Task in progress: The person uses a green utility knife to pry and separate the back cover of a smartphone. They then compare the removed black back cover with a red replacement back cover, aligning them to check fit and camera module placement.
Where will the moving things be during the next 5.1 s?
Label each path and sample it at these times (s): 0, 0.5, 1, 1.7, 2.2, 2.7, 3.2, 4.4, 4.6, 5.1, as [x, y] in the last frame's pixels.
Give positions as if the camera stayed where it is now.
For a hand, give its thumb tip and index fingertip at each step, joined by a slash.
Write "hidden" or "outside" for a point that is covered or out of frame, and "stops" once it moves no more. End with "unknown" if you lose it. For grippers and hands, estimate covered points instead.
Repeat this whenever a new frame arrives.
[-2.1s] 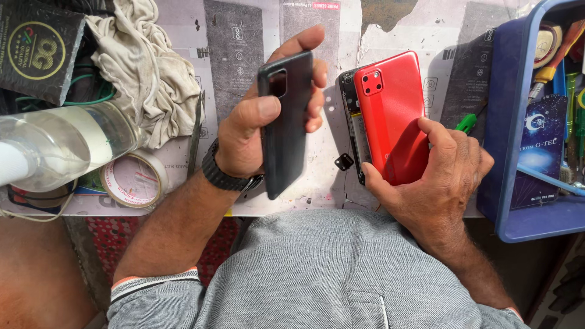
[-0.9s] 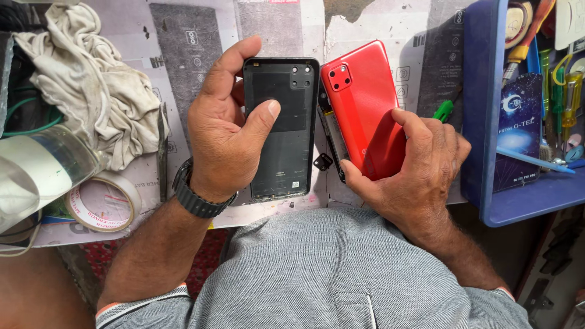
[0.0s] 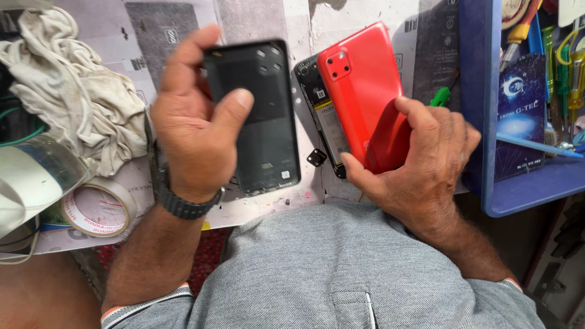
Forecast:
black phone back cover: [256, 117] [238, 106] [239, 106] [241, 106] [246, 104] [248, 105] [246, 105] [249, 114] [247, 117] [261, 121]
red phone back cover: [366, 99] [372, 96] [369, 96] [367, 96] [365, 99] [366, 99] [360, 100] [365, 124] [377, 113] [369, 104]
left hand: [244, 95]/[211, 38] [225, 83]/[184, 33] [224, 82]/[188, 30] [226, 81]/[191, 23] [231, 81]/[196, 24] [232, 79]/[202, 32] [233, 82]/[203, 34] [224, 88]/[203, 38] [222, 91]/[203, 42] [235, 96]/[226, 54]
right hand: [349, 155]/[399, 103] [352, 154]/[407, 99] [350, 154]/[403, 101] [349, 154]/[401, 100] [349, 153]/[399, 98] [348, 156]/[397, 98] [346, 154]/[391, 97] [388, 192]/[372, 110] [437, 163]/[361, 111] [427, 124]/[356, 115]

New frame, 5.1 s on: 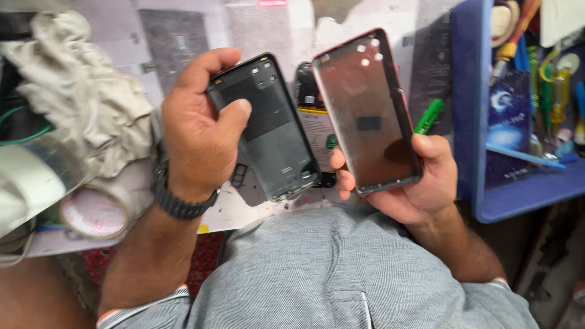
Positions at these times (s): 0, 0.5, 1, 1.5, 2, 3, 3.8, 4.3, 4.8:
black phone back cover: [265, 127] [261, 132] [261, 133] [263, 133] [188, 145] [169, 149] stops
red phone back cover: [367, 113] [370, 113] [369, 113] [367, 104] [394, 105] stops
left hand: [240, 103]/[234, 63] [240, 109]/[233, 68] [242, 104]/[237, 65] [257, 87]/[248, 70] [159, 65]/[197, 76] [140, 98]/[176, 83] [138, 98]/[179, 86] [131, 93]/[182, 88] [128, 94]/[180, 94]
right hand: [422, 134]/[356, 124] [429, 133]/[353, 123] [428, 132]/[354, 123] [422, 125]/[351, 120] [438, 130]/[359, 130] stops

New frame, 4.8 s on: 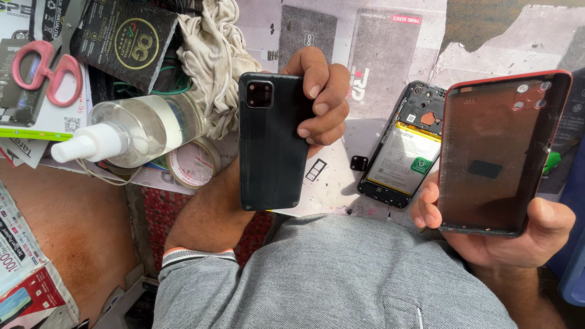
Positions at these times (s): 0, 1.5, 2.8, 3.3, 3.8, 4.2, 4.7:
black phone back cover: [273, 143] [308, 192] [278, 159] [267, 155] [266, 154] [261, 161] [248, 187]
red phone back cover: [498, 154] [567, 145] [490, 157] [549, 188] [442, 159] [417, 144] [395, 162]
left hand: [255, 90]/[295, 99] [337, 140]/[326, 156] [281, 82]/[321, 112] [266, 80]/[310, 107] [263, 80]/[310, 105] [259, 89]/[306, 112] [252, 143]/[292, 137]
right hand: [544, 200]/[452, 159] [582, 219]/[500, 144] [559, 222]/[462, 157] [545, 276]/[480, 182] [416, 221]/[472, 154] [389, 194]/[453, 144] [364, 200]/[425, 164]

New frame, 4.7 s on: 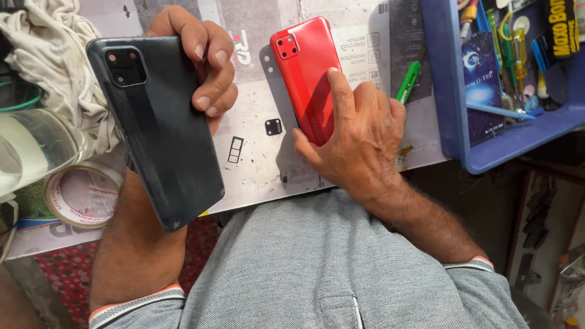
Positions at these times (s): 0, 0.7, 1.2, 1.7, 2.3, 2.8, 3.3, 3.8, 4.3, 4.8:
black phone back cover: [160, 131] [153, 92] [155, 69] [158, 69] [157, 67] [163, 76] [161, 77] [162, 79] [169, 78] [170, 77]
red phone back cover: [311, 80] [346, 39] [333, 46] [332, 47] [358, 39] [354, 42] [346, 45] stops
left hand: [144, 69]/[191, 55] [116, 4]/[182, 35] outside/[187, 22] outside/[188, 16] outside/[190, 17] outside/[189, 12] outside/[186, 12] outside/[189, 12] outside/[194, 6] outside
right hand: [299, 136]/[335, 67] [332, 102]/[372, 25] [325, 106]/[360, 30] [325, 108]/[359, 31] [346, 99]/[386, 22] [343, 104]/[380, 24] [340, 105]/[374, 28] [339, 108]/[371, 31] [338, 106]/[370, 32] [334, 107]/[365, 30]

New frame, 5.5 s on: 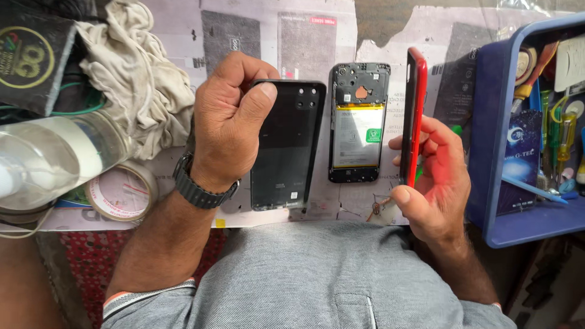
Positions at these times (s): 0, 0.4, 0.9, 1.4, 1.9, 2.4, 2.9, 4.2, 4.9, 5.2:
black phone back cover: [285, 144] [286, 144] [286, 146] [287, 147] [287, 147] [286, 149] [285, 146] [278, 141] stops
red phone back cover: [414, 121] [430, 123] [397, 139] [396, 137] [395, 135] [396, 139] [402, 147] [390, 146] stops
left hand: [268, 86]/[270, 95] [267, 89]/[268, 96] [268, 89]/[269, 94] [267, 90]/[268, 95] [266, 91]/[267, 95] [263, 95]/[261, 99] [261, 96]/[260, 91] [257, 90]/[260, 90] stops
right hand: [397, 191]/[420, 122] [409, 200]/[431, 127] [457, 178]/[376, 144] [455, 168]/[381, 149] [454, 165]/[381, 143] [458, 168]/[383, 133] [462, 181]/[376, 149] [444, 173]/[368, 157] [443, 172]/[367, 151] [444, 170]/[367, 151]

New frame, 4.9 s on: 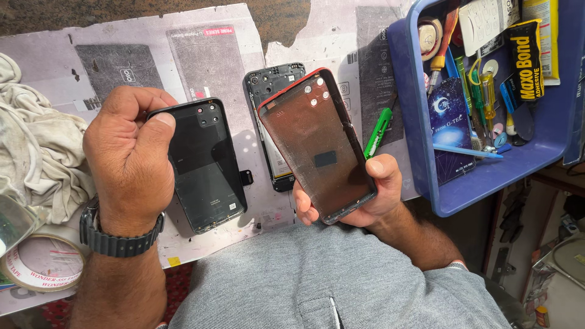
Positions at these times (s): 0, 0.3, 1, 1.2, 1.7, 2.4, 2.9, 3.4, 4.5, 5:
red phone back cover: [318, 146] [318, 146] [321, 140] [322, 140] [324, 139] [318, 143] [317, 144] [315, 144] [295, 119] [284, 123]
right hand: [375, 162]/[299, 157] [375, 160]/[299, 157] [376, 157]/[305, 159] [376, 157]/[306, 157] [378, 155]/[308, 157] [374, 158]/[299, 157] [373, 159]/[298, 158] [371, 158]/[297, 153] [288, 173]/[317, 107] [288, 172]/[311, 110]

